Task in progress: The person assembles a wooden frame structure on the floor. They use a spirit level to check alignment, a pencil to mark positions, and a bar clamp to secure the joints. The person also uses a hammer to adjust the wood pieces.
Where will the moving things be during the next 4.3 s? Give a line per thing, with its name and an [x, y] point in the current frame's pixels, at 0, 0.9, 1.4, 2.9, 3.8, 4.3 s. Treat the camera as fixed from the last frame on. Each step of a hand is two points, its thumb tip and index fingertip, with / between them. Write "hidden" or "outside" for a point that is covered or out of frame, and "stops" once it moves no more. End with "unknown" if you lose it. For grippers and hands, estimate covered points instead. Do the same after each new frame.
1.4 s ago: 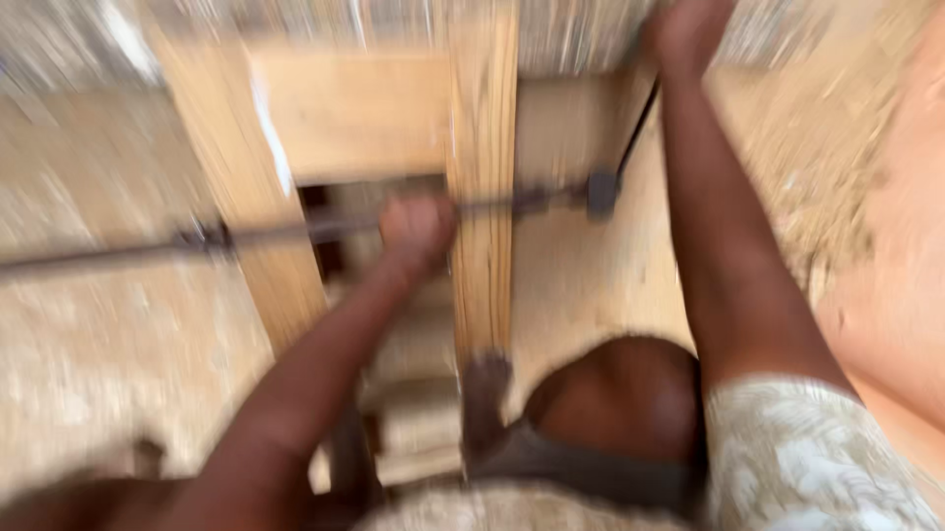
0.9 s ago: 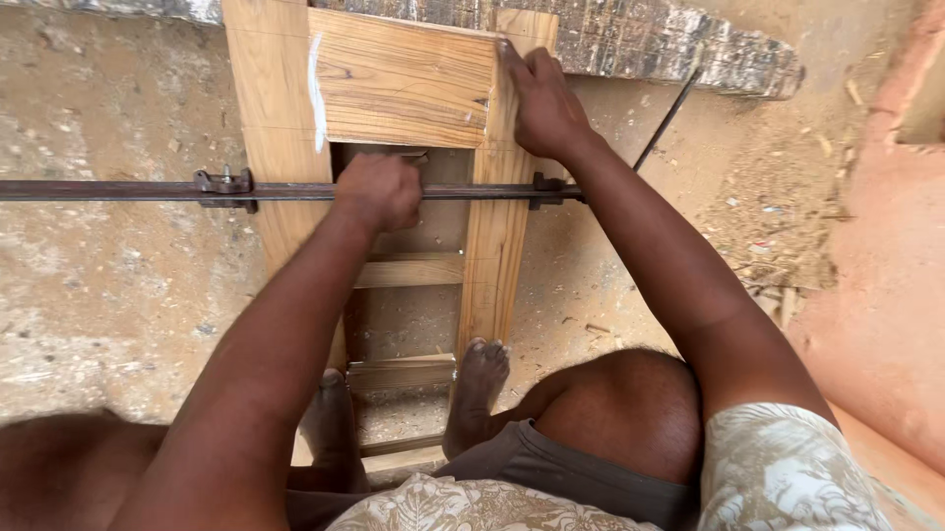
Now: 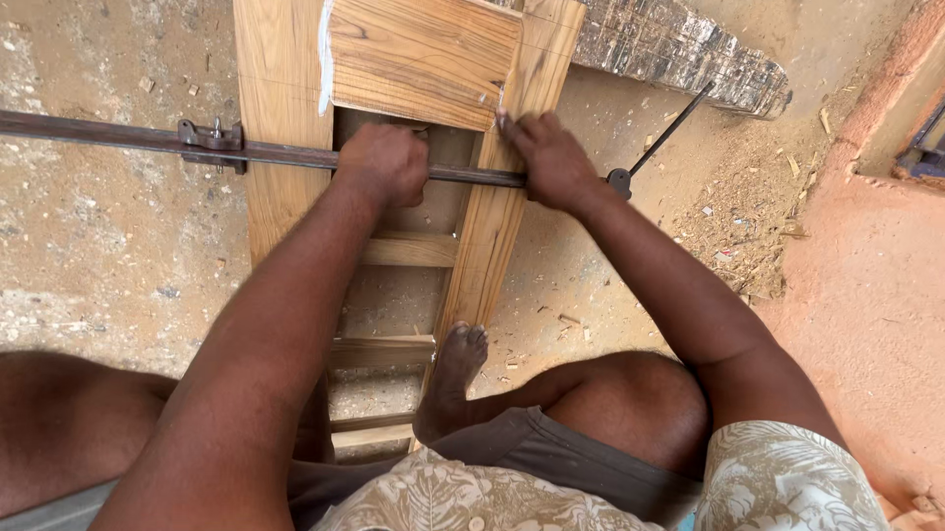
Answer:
left hand: [405, 190]/[401, 183] [418, 184]/[416, 177] [419, 183]/[432, 156] [408, 187]/[405, 183] [406, 192]/[401, 189] [407, 193]/[404, 193]
right hand: [532, 171]/[499, 125] [407, 64]/[337, 5] [374, 114]/[359, 106] [534, 176]/[496, 133] [538, 111]/[530, 66] [541, 92]/[525, 35]

